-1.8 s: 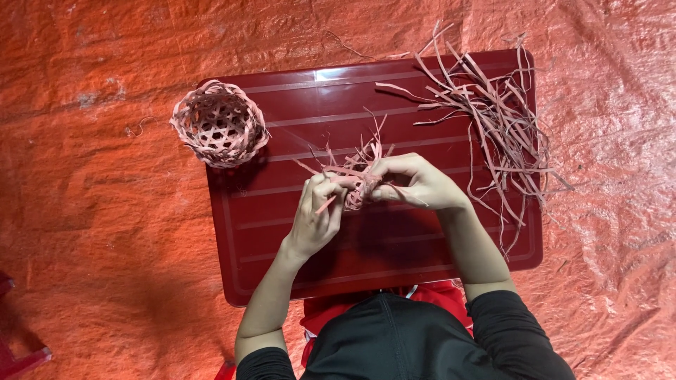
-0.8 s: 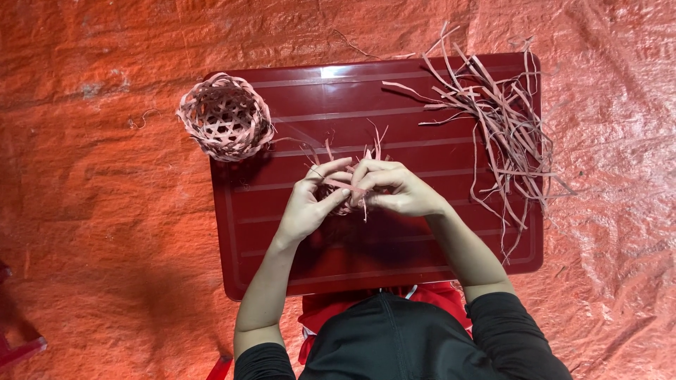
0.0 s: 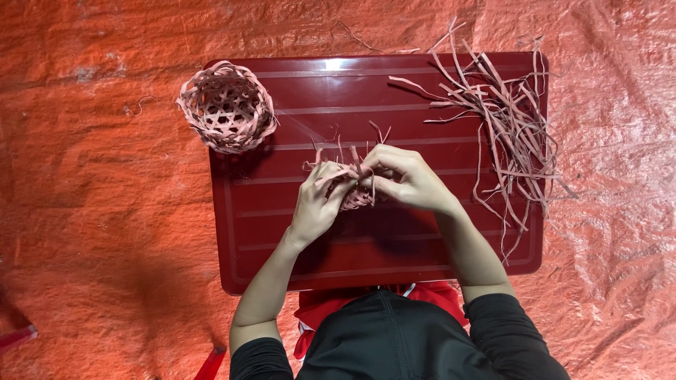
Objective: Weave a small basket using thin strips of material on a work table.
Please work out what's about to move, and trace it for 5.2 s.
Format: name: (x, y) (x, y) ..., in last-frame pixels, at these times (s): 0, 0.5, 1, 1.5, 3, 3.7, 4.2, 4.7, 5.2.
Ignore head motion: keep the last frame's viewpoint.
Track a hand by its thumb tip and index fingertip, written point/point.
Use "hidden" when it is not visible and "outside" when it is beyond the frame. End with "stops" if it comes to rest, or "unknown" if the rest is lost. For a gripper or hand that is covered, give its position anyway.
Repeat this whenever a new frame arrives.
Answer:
small unfinished pink woven basket: (354, 188) (358, 190) (358, 188) (361, 179) (354, 171) (355, 174) (356, 170) (364, 174) (358, 172)
left hand: (356, 180)/(358, 180) (365, 192)/(372, 191) (356, 186)/(362, 186) (353, 189)/(361, 189) (349, 177)/(345, 168) (355, 182)/(356, 180) (354, 180)/(359, 176) (347, 178)/(350, 175) (350, 174)/(350, 166)
right hand: (362, 180)/(362, 178) (365, 184)/(365, 175) (379, 193)/(374, 176) (375, 180)/(370, 170) (360, 177)/(360, 178) (365, 167)/(365, 165) (372, 169)/(370, 166) (387, 168)/(389, 144) (371, 173)/(364, 166)

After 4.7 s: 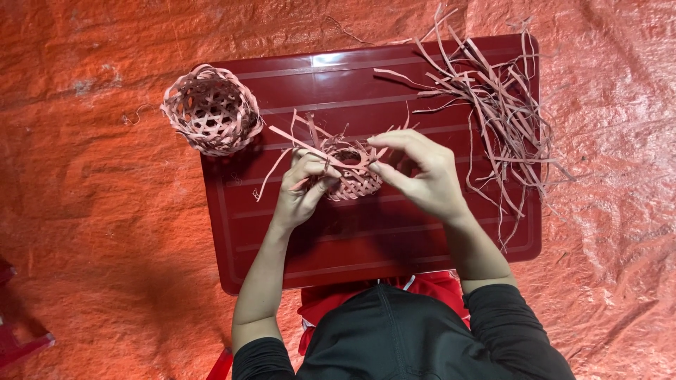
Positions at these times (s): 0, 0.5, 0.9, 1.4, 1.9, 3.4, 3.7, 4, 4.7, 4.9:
small unfinished pink woven basket: (351, 172) (344, 170) (340, 156) (343, 168) (342, 176) (349, 175) (359, 176) (356, 176) (352, 175) (347, 174)
left hand: (335, 177)/(338, 174) (337, 173)/(336, 165) (328, 182)/(249, 179) (341, 174)/(340, 165) (344, 183)/(355, 169) (360, 192)/(369, 193) (352, 188)/(361, 186) (348, 181)/(353, 172) (349, 184)/(352, 179) (343, 179)/(337, 168)
right hand: (372, 165)/(372, 141) (357, 170)/(349, 164) (364, 166)/(356, 163) (349, 178)/(344, 177) (345, 184)/(337, 179) (362, 173)/(363, 165) (356, 168)/(350, 162) (366, 177)/(355, 161) (361, 177)/(357, 172) (353, 181)/(352, 180)

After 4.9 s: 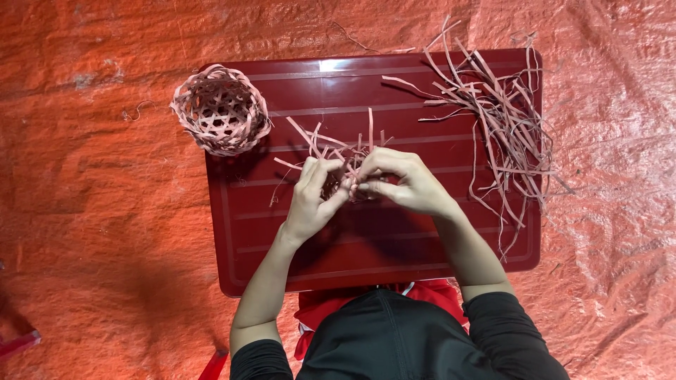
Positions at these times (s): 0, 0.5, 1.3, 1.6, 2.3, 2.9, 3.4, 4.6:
right hand: (358, 185)/(357, 183) (358, 179)/(357, 183) (374, 178)/(365, 159) (391, 167)/(391, 143) (366, 194)/(368, 172) (355, 185)/(351, 183) (351, 196)/(343, 197) (357, 178)/(352, 175)

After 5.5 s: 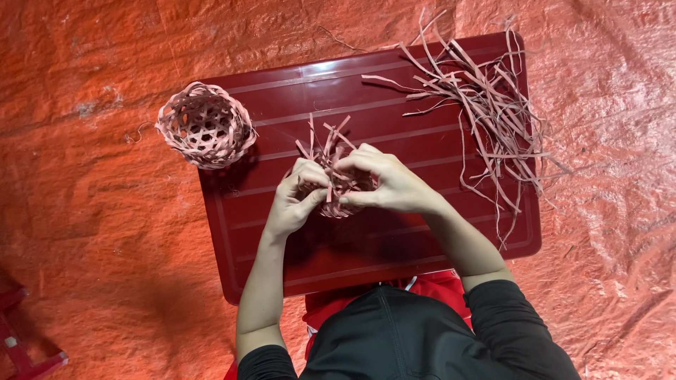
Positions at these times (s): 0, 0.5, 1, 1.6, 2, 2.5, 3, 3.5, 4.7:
small unfinished pink woven basket: (342, 190) (333, 178) (334, 187) (331, 187) (339, 189) (339, 185) (338, 187) (345, 167) (344, 189)
left hand: (330, 188)/(330, 185) (326, 183)/(326, 182) (336, 197)/(340, 176) (343, 191)/(344, 186) (348, 196)/(351, 193) (341, 191)/(323, 152) (330, 190)/(305, 145) (321, 189)/(278, 192) (345, 192)/(350, 168)
right hand: (341, 199)/(332, 171) (347, 181)/(344, 177) (344, 190)/(339, 188) (345, 178)/(345, 177) (348, 185)/(349, 177) (346, 177)/(349, 175) (347, 199)/(343, 189) (356, 176)/(347, 181) (352, 188)/(343, 193)

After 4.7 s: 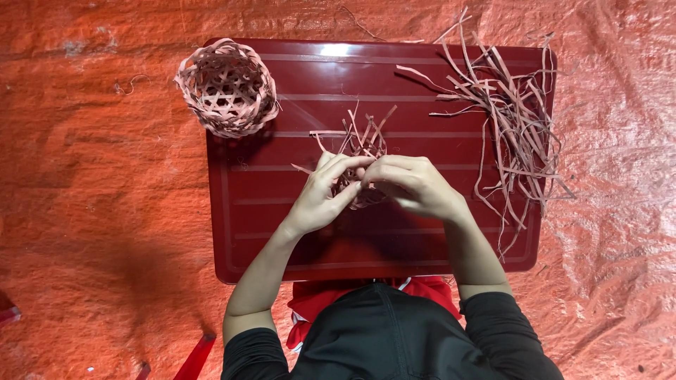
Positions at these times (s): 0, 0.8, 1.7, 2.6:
small unfinished pink woven basket: (361, 180) (372, 182) (373, 178) (354, 163)
left hand: (361, 183)/(371, 160) (363, 187)/(380, 193) (355, 187)/(359, 182) (360, 171)/(360, 156)
right hand: (371, 180)/(361, 184) (374, 177)/(369, 167) (373, 183)/(363, 166) (372, 173)/(361, 179)

